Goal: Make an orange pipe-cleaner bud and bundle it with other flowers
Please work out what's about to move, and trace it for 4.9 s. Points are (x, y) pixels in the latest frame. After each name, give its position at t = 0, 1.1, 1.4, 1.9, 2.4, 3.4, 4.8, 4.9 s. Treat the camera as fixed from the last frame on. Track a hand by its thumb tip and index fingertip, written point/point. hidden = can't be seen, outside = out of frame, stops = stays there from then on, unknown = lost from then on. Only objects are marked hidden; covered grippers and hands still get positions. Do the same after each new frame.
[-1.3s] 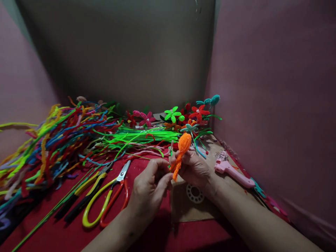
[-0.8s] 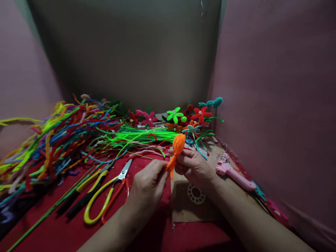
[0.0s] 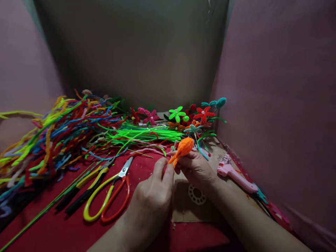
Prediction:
orange pipe-cleaner bud on a stem: (184, 148) (185, 149) (184, 150) (176, 152) (174, 153) (176, 151) (181, 153) (180, 152)
left hand: (165, 178)/(173, 166) (167, 173)/(171, 171) (170, 177)/(173, 177) (168, 164)/(169, 166) (166, 162)/(170, 167) (172, 167)/(175, 164) (177, 167)/(170, 180) (177, 166)/(171, 179)
right hand: (179, 159)/(176, 157) (180, 160)/(176, 157) (180, 160)/(177, 158) (173, 163)/(171, 170) (172, 163)/(168, 170) (175, 162)/(174, 158) (178, 165)/(171, 162) (177, 164)/(171, 164)

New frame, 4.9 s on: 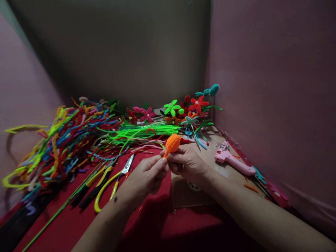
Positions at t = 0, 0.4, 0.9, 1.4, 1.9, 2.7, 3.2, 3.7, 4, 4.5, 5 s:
orange pipe-cleaner bud on a stem: (172, 145) (174, 142) (175, 142) (171, 139) (166, 132) (152, 125) (156, 133) (167, 139) (157, 134) (157, 135) (171, 142)
left hand: (169, 158)/(165, 170) (169, 159)/(168, 157) (167, 159)/(168, 151) (165, 151)/(166, 149) (162, 143)/(163, 146) (152, 134)/(150, 141) (154, 140)/(152, 146) (166, 148)/(163, 154) (155, 141)/(153, 147) (154, 143)/(157, 146) (166, 150)/(164, 157)
right hand: (168, 155)/(164, 157) (169, 152)/(170, 156) (169, 150)/(170, 152) (167, 150)/(165, 149) (163, 142)/(160, 145) (175, 136)/(179, 143) (168, 144)/(162, 144) (168, 145)/(166, 149) (173, 146)/(170, 151) (163, 147)/(164, 141) (169, 145)/(170, 133)

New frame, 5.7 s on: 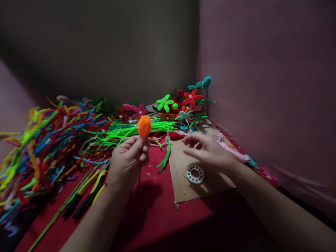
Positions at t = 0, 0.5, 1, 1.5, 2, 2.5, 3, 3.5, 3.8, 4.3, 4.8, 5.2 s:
orange pipe-cleaner bud on a stem: (144, 127) (154, 133) (161, 136) (166, 137) (162, 136) (160, 137) (160, 137) (165, 141) (169, 144) (173, 143) (170, 140) (165, 137)
small white spool with green winding: (195, 174) (191, 165) (167, 156) (173, 156) (171, 154) (171, 155) (172, 157) hidden hidden hidden hidden hidden
left hand: (149, 139)/(147, 145) (157, 142)/(155, 148) (160, 145)/(158, 153) (164, 146)/(162, 152) (160, 144)/(160, 149) (158, 144)/(157, 148) (157, 144)/(157, 149) (162, 148)/(161, 159) (165, 154)/(165, 166) (168, 151)/(170, 158) (164, 154)/(168, 153) (164, 150)/(167, 154)
right hand: (183, 151)/(182, 144) (192, 171)/(185, 154) (169, 159)/(165, 146) (167, 153)/(166, 145) (165, 151)/(166, 148) (167, 151)/(161, 149) (163, 149)/(165, 152) (164, 150)/(160, 147) (167, 156)/(163, 152) (169, 155)/(167, 151) (168, 149)/(166, 147) (167, 149)/(164, 146)

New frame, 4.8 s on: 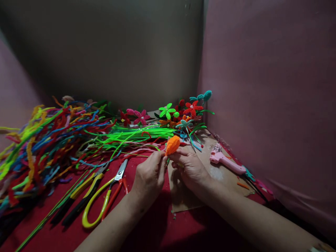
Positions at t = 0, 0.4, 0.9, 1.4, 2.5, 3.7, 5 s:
orange pipe-cleaner bud on a stem: (172, 146) (168, 143) (170, 147) (171, 145) (161, 139) (158, 138) (166, 139)
left hand: (166, 160)/(170, 159) (167, 155)/(169, 160) (168, 156)/(167, 166) (167, 157)/(165, 164) (161, 151)/(163, 154) (158, 154)/(157, 157) (165, 152)/(165, 158)
right hand: (170, 155)/(168, 153) (169, 154)/(167, 151) (171, 157)/(170, 159) (170, 156)/(169, 159) (163, 149)/(160, 147) (160, 150)/(158, 149) (163, 150)/(161, 149)

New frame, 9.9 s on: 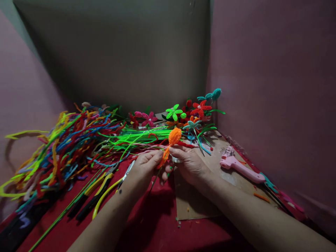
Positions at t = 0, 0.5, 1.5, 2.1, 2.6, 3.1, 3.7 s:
right hand: (170, 150)/(166, 151) (171, 150)/(170, 151) (167, 154)/(163, 150) (167, 153)/(162, 150) (168, 152)/(165, 155) (170, 152)/(167, 158) (171, 151)/(168, 153)

